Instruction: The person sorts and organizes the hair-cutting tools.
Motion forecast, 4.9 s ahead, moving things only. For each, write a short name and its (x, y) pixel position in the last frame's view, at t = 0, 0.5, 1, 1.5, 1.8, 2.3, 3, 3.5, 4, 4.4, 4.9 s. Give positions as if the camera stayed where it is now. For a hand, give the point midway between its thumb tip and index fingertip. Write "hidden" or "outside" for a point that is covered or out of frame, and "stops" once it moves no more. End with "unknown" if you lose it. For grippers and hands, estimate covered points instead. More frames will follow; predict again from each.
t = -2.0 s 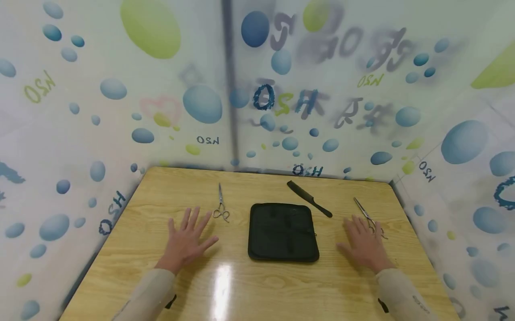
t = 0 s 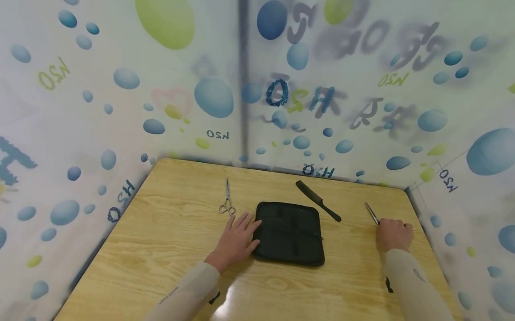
silver thinning scissors: (376, 219) (373, 219) (369, 222) (363, 218) (353, 213) (327, 213) (298, 213) (288, 216) (283, 216) stops
right hand: (378, 230) (375, 229) (370, 232) (360, 228) (349, 221) (324, 217) (293, 213) (283, 217) (278, 219) stops

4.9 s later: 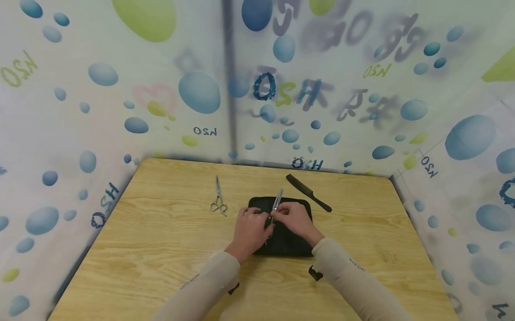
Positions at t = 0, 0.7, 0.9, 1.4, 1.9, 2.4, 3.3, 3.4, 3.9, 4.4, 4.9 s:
silver thinning scissors: (274, 210) (258, 210) (254, 209) (247, 209) (246, 209) (248, 209) (252, 207) (252, 207) (257, 207) (260, 206) (262, 207)
left hand: (266, 223) (250, 218) (244, 216) (235, 214) (234, 212) (235, 211) (242, 208) (242, 208) (247, 209) (251, 209) (251, 206)
right hand: (268, 215) (291, 214) (300, 216) (304, 225) (305, 231) stops

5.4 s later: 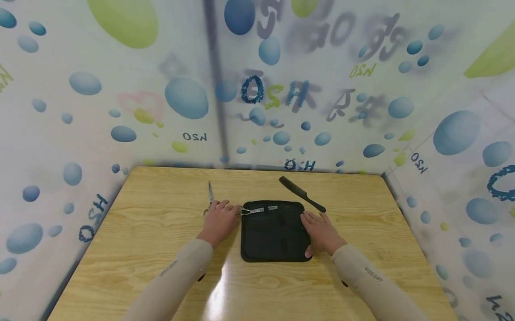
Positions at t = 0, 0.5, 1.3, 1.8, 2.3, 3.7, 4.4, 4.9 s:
silver thinning scissors: (256, 210) (257, 210) (260, 210) (261, 210) (263, 209) (271, 208) stops
left hand: (235, 214) (238, 213) (240, 212) (241, 212) (242, 212) (252, 212) (255, 210) (256, 210)

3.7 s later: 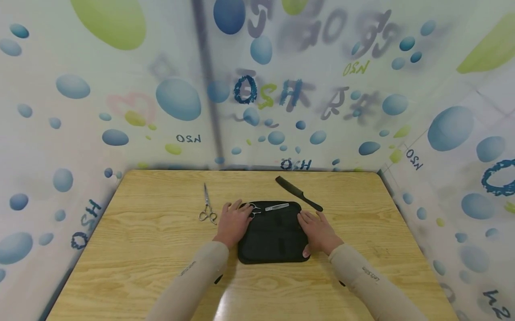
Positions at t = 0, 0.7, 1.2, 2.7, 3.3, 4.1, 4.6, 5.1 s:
silver pointed cutting scissors: (208, 204) (208, 204) (208, 204) (208, 204) (208, 204) (207, 203) (206, 213) (206, 216)
left hand: (248, 213) (251, 211) (252, 211) (233, 205) (203, 211) (204, 211) (204, 214) (206, 218)

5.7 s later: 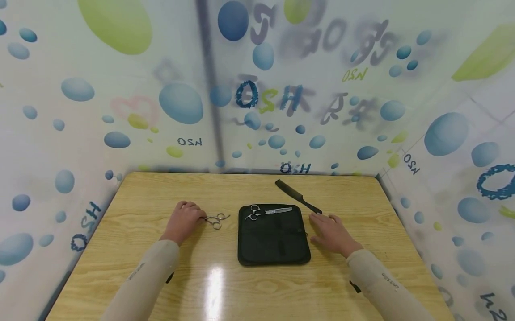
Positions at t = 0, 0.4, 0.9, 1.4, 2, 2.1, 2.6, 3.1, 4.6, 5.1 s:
silver pointed cutting scissors: (205, 218) (207, 218) (206, 221) (207, 216) (223, 215) (227, 216) (251, 223) (261, 228) (267, 231) (267, 231)
left hand: (201, 219) (198, 217) (199, 220) (200, 216) (214, 214) (218, 214) (242, 220) (254, 224) (262, 228) (262, 229)

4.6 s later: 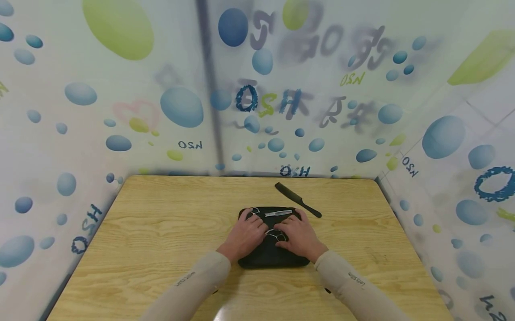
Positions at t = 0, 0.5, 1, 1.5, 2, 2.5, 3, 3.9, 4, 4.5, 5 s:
silver pointed cutting scissors: (266, 233) (266, 233) (266, 233) (268, 232) (281, 226) (298, 222) (303, 223) (297, 223) (297, 223) (292, 223) (288, 222)
left hand: (261, 231) (261, 231) (259, 232) (259, 230) (240, 226) (235, 238) (237, 245) stops
right hand: (271, 236) (271, 237) (272, 237) (274, 236) (289, 232) (306, 229) (311, 229) (305, 226) (304, 226) (302, 225) (297, 225)

